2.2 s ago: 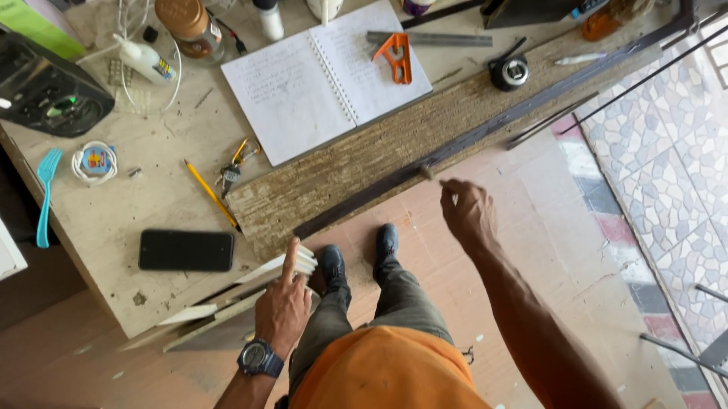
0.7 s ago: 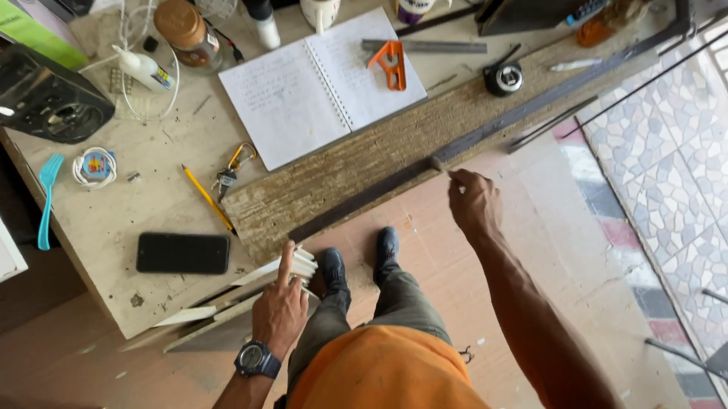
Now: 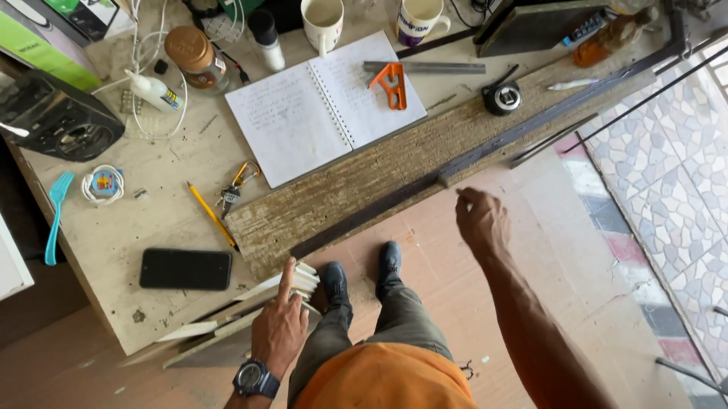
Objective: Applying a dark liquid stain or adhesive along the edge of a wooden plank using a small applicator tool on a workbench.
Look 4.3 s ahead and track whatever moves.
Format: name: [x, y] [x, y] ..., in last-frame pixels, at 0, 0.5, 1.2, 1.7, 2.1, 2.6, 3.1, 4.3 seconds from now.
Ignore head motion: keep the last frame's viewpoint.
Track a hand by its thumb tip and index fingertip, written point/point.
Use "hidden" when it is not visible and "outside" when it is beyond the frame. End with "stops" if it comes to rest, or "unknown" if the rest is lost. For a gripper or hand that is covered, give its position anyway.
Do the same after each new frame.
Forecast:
small applicator brush: [447, 184] [443, 186] [444, 178] [444, 179] [459, 175] [439, 183] [420, 201] [473, 165]
right hand: [462, 200]/[454, 196] [465, 197]/[456, 191] [468, 194]/[459, 190] [470, 188]/[457, 193] [474, 193]/[463, 191] [460, 201]/[452, 192] [442, 212]/[434, 207] [488, 179]/[477, 179]

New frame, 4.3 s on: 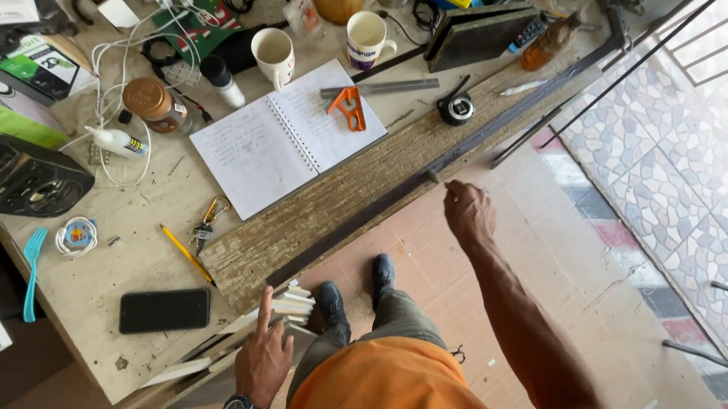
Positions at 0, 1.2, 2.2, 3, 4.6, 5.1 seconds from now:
small applicator brush: [437, 178] [436, 180] [439, 179] [458, 169] [443, 168] [450, 171]
right hand: [452, 191]/[442, 192] [451, 188]/[445, 191] [456, 188]/[447, 187] [479, 175]/[469, 177] [462, 176]/[458, 180] [469, 176]/[461, 177]

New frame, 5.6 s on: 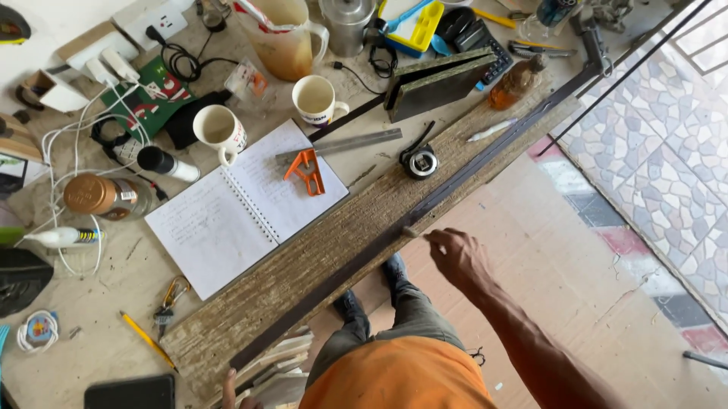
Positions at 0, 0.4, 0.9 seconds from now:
small applicator brush: [412, 233] [407, 239] [395, 247]
left hand: [258, 393]/[266, 403] [255, 397]/[263, 398] [258, 399]/outside
right hand: [434, 240]/[425, 237] [428, 248]/[419, 246] [419, 253]/[410, 251]

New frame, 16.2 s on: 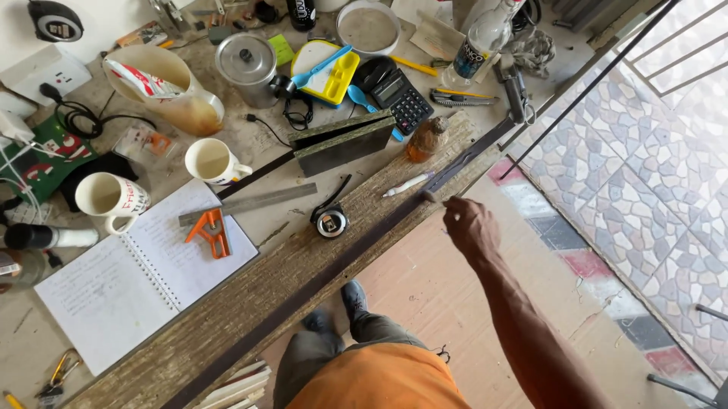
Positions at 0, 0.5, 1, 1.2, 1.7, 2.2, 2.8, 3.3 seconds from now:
small applicator brush: [433, 199] [439, 202] [484, 155] [471, 164] [455, 180] [449, 181] [442, 196] [442, 185]
white pen: [408, 184] [408, 184] [408, 184] [408, 184] [408, 184] [402, 184] [394, 187] [392, 187]
right hand: [449, 216]/[442, 210] [454, 215]/[448, 211] [506, 166]/[494, 159] [492, 173]/[483, 170] [481, 184]/[469, 184] [467, 191]/[463, 191] [462, 209]/[459, 211] [463, 192]/[452, 190]

